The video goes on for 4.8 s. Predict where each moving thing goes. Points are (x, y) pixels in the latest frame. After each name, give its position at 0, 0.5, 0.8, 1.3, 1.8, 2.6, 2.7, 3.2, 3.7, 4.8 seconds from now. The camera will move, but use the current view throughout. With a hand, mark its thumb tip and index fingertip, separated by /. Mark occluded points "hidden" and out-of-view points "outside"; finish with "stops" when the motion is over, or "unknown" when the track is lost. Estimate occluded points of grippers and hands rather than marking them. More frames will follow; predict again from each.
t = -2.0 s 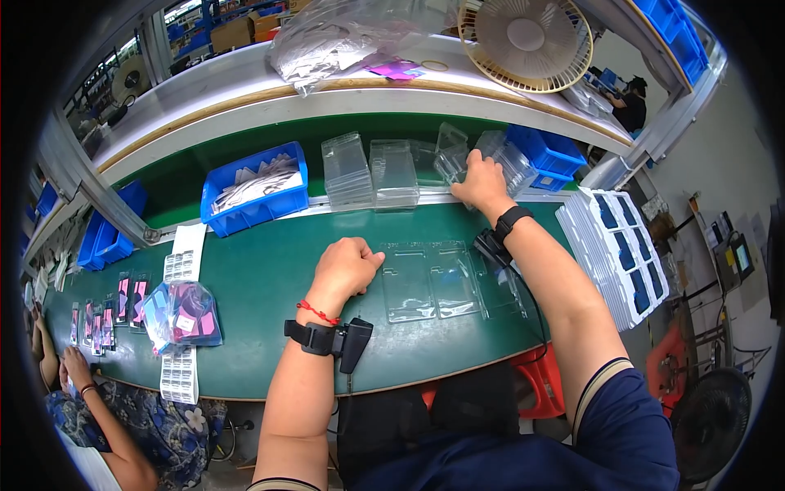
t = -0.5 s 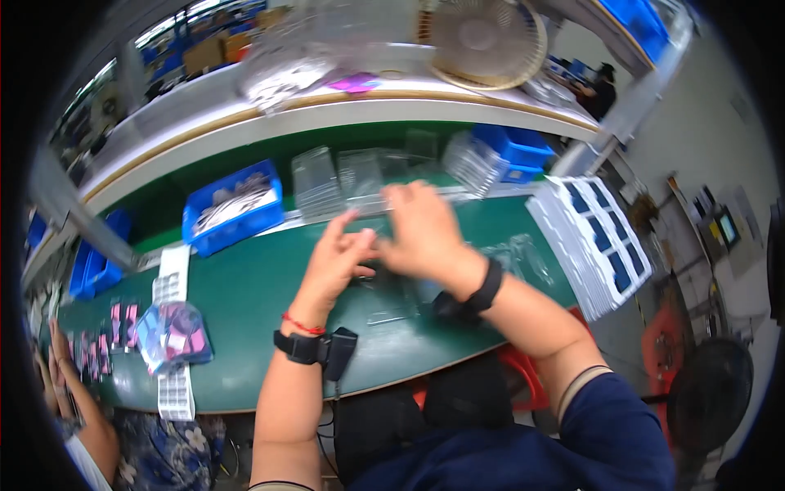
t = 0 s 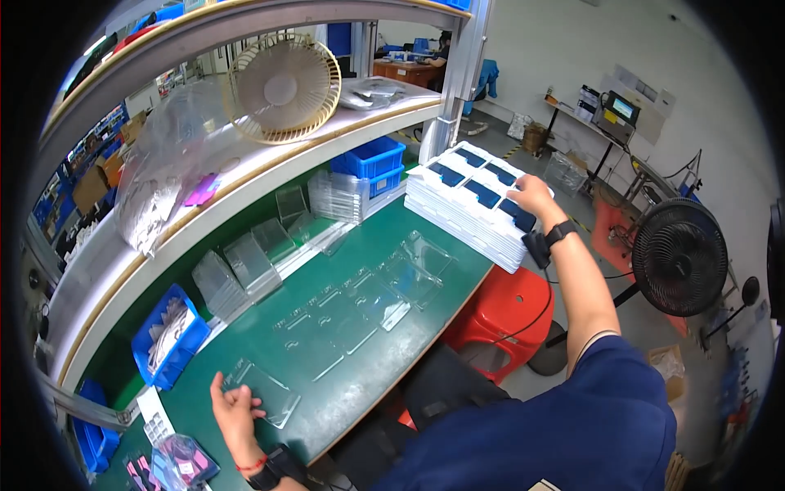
dark blue panel: hidden hidden hidden (503, 213) (506, 222) (481, 197) (479, 198) (488, 187) (495, 186) (405, 262)
left hand: (244, 389)/(220, 373) (297, 414)/(257, 390) (291, 410)/(260, 396) (268, 416)/(245, 408) (270, 416)/(255, 411) (268, 423)/(259, 416) (269, 422)/(261, 416) (266, 421)/(261, 418) (267, 422)/(262, 419) (374, 378)/(341, 336)
right hand: (505, 196)/(514, 183) (522, 196)/(524, 190) (518, 197)/(524, 188) (501, 217)/(508, 211) (501, 224)/(511, 209) (475, 192)/(480, 182) (471, 196)/(478, 187) (475, 182)/(483, 174) (483, 175)/(488, 166) (390, 252)/(385, 232)

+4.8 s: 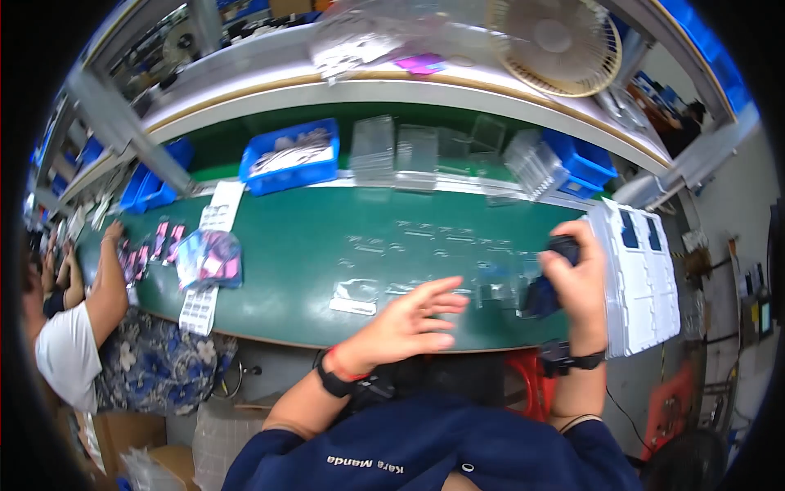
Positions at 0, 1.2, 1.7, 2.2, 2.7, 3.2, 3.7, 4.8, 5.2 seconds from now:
dark blue panel: hidden hidden hidden (399, 296) (454, 269) (442, 268) stops
dark blue panel: hidden hidden hidden hidden hidden (508, 274) (479, 272) stops
dark blue panel: hidden hidden hidden hidden hidden hidden (476, 293) (535, 279) (535, 279)
dark blue panel: (552, 276) (310, 303) (346, 296) (364, 290) (392, 284) (421, 285) (456, 289) (564, 273) (552, 281)
left hand: (443, 339)/(451, 282) (323, 328)/(328, 298) (354, 320)/(365, 292) (384, 317)/(379, 285) (396, 306)/(399, 280) (415, 291)/(426, 273) (460, 311)/(451, 267) (515, 338)/(533, 296) (502, 324)/(519, 300)
right hand: (549, 257)/(560, 238) (364, 276)/(376, 247) (425, 248)/(435, 249) (407, 292)/(417, 289) (461, 268)/(479, 268) (509, 271)/(515, 274) (486, 295)/(489, 290) (566, 280)/(579, 272) (540, 295)/(557, 279)

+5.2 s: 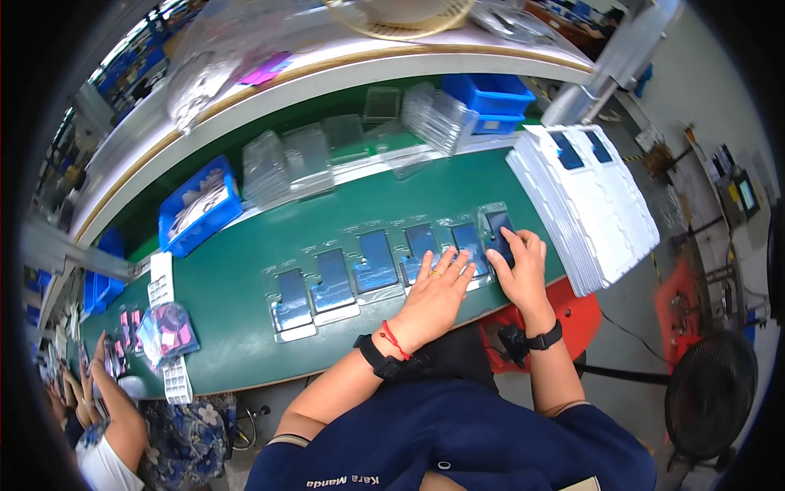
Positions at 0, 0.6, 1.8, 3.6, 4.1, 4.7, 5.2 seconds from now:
dark blue panel: (499, 237) (437, 244) stops
bunch of white paper triangles: hidden hidden hidden (179, 211) (231, 319) (223, 347) (239, 330)
left hand: (461, 297)/(471, 267) (267, 254)/(261, 220) (198, 209)/(201, 202) (173, 211)/(180, 204) (233, 313)/(231, 302) (219, 341)/(221, 332) (242, 328)/(240, 315)
right hand: (494, 254)/(508, 231) (440, 262)/(452, 237) (441, 262)/(451, 237) (427, 262)/(436, 231) (243, 308)/(250, 304) (242, 305)/(242, 291) (267, 296)/(266, 282)

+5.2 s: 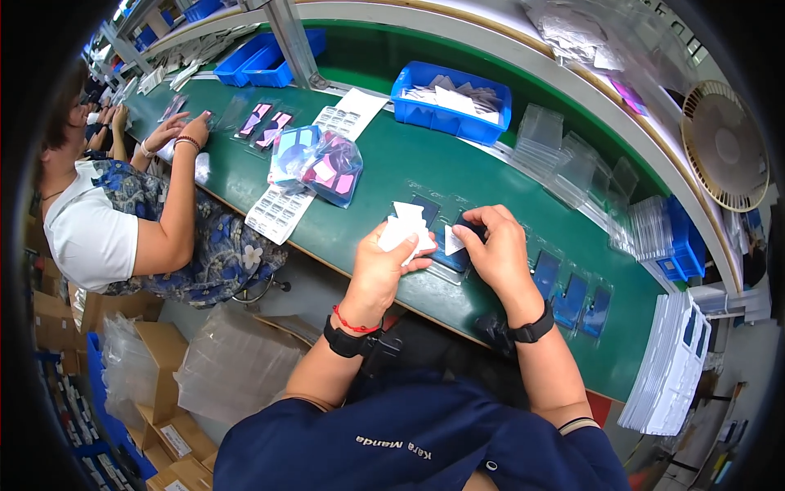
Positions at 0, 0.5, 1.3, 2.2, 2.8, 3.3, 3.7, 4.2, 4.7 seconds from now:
bunch of white paper triangles: (406, 232) (454, 262) (514, 292) (534, 306) (484, 184) hidden hidden hidden hidden
white paper triangle: hidden hidden hidden (576, 297) (595, 314) stops
left hand: (415, 233)/(416, 220) (466, 270)/(467, 253) (522, 302)/(525, 285) (540, 319)/(553, 297) (499, 190)/(507, 178) (413, 91)/(413, 64) (487, 248)/(505, 217) (503, 325)/(511, 309) (503, 326)/(507, 317)
right hand: (459, 229)/(468, 217) (505, 244)/(512, 236) (537, 282)/(539, 283) (585, 307)/(579, 304) (626, 347)/(638, 339) (642, 388)/(662, 387) (642, 388)/(662, 390) (604, 244)/(619, 241) (608, 245)/(627, 239)

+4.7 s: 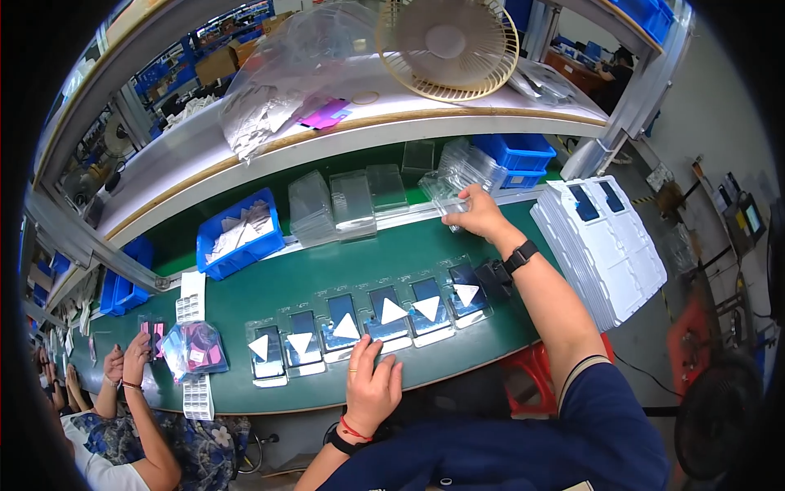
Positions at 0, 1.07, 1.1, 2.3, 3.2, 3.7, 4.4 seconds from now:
clear plastic blister tray: (444, 199) (440, 200) (440, 200) (472, 258) (494, 282) stops
clear plastic blister tray: hidden hidden hidden (476, 260) (536, 253) (530, 272) (530, 272)
dark blue panel: (583, 203) (583, 203) (583, 203) (583, 203) (583, 203) (582, 197) (593, 190)
left hand: (396, 368)/(391, 359) (393, 365)/(390, 361) (392, 363)/(388, 359) (469, 263)/(470, 265) (508, 309)/(505, 279) (497, 340)/(502, 307) (492, 340)/(502, 310)
right hand: (445, 223)/(463, 199) (440, 223)/(455, 204) (440, 227)/(452, 204) (478, 302)/(494, 259) (532, 284)/(547, 255) (576, 214)/(581, 206) (591, 191)/(599, 194)

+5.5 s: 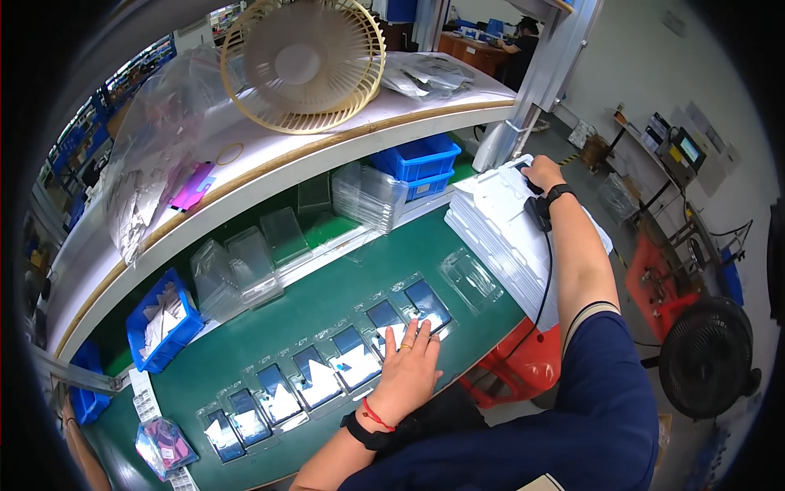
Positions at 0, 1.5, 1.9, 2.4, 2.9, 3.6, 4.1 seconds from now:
dark blue panel: (532, 179) (450, 292) stops
white paper triangle: hidden hidden hidden hidden (154, 306) (374, 351) (416, 316)
white paper triangle: hidden hidden hidden hidden (154, 310) (366, 358) (355, 360)
left hand: (437, 372)/(434, 339) (436, 371)/(428, 338) (197, 327)/(181, 312) (169, 312)/(167, 307) (152, 306)/(155, 296) (374, 359)/(374, 343) (369, 359)/(368, 352)
right hand: (524, 171)/(534, 167) (452, 306)/(461, 281) (452, 305)/(459, 280) (450, 305)/(458, 282) (453, 305)/(461, 283) (387, 341)/(383, 338) (415, 330)/(416, 319)

